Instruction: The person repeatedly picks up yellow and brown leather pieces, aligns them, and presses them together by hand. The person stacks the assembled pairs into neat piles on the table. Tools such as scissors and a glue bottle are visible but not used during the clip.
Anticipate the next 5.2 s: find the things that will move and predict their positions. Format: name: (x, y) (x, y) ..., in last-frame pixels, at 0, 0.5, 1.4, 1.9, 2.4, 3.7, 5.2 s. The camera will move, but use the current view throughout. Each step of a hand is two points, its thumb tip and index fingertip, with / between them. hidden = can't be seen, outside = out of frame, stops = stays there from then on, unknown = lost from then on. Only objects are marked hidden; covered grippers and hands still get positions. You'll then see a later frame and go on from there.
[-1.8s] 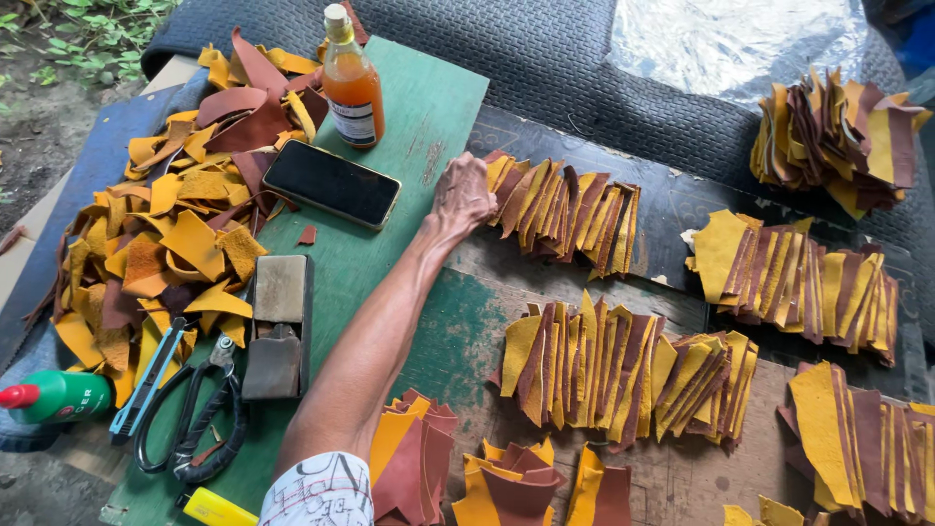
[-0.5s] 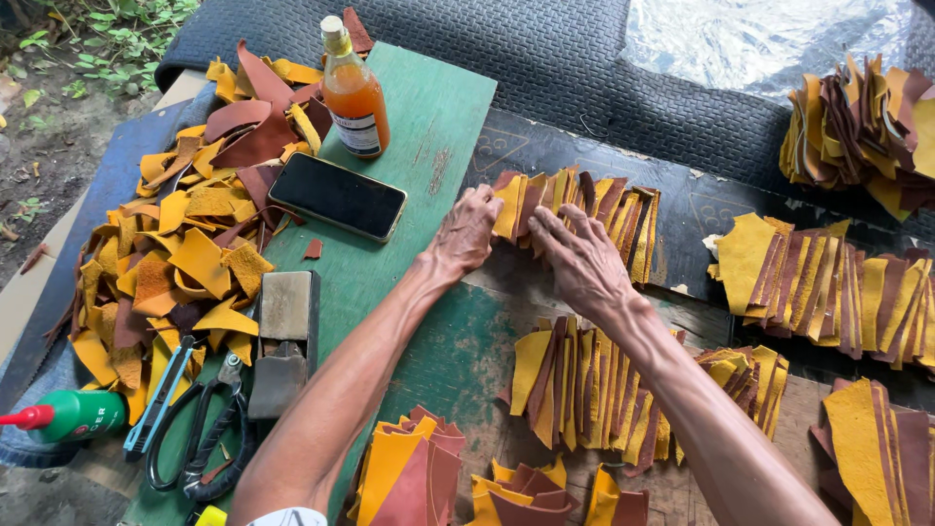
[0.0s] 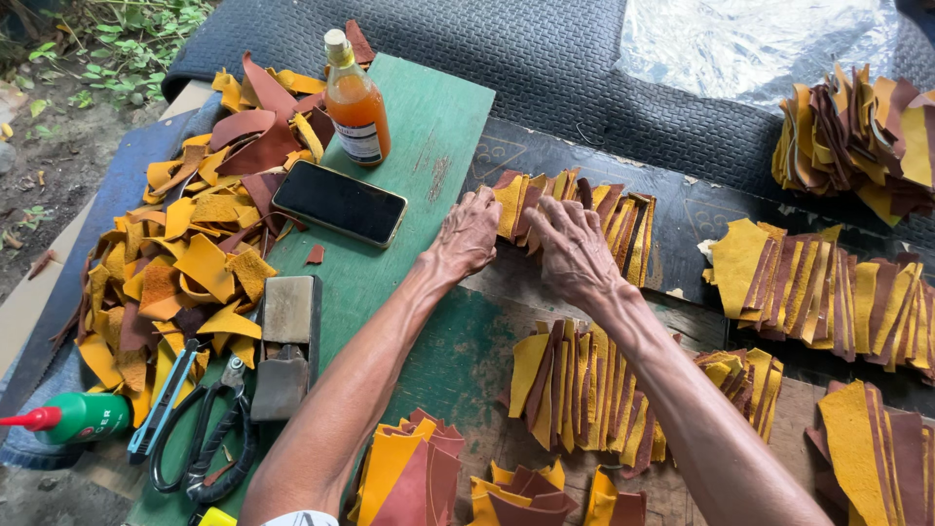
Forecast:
yellow leather piece: (526, 368) (530, 364) (532, 349) (434, 364) (515, 467) (525, 503) (524, 499)
brown leather piece: hidden hidden hidden (465, 446) outside outside outside
left hand: (484, 237)/(489, 216) (521, 427)/(537, 372) (519, 357)/(513, 361) (445, 437)/(449, 382) (502, 516)/(503, 523) outside outside/(531, 513)
right hand: (554, 248)/(532, 208) (555, 422)/(547, 401) (544, 419)/(536, 403) (530, 418)/(531, 398) outside outside outside/(581, 511)

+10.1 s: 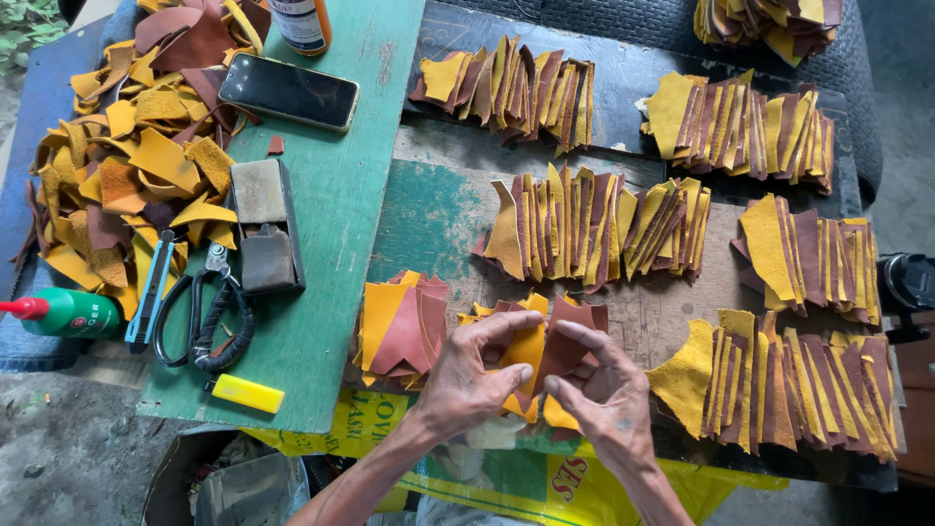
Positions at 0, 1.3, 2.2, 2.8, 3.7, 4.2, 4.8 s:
yellow leather piece: (524, 346) (523, 362) (525, 371) (520, 379) (513, 393) (511, 395) (496, 375)
brown leather piece: (562, 343) (558, 360) (559, 368) (548, 378) (546, 395) (541, 398) (531, 369)
left hand: (525, 371)/(538, 318) (531, 363)/(533, 328) (535, 364)/(537, 338) (530, 351)/(525, 341) (525, 353)/(521, 333) (531, 359)/(526, 343) (507, 347)/(507, 322)
right hand: (547, 383)/(560, 329) (547, 378)/(561, 339) (546, 378)/(555, 343) (547, 369)/(554, 341) (555, 365)/(552, 343) (539, 369)/(541, 351) (532, 361)/(532, 315)

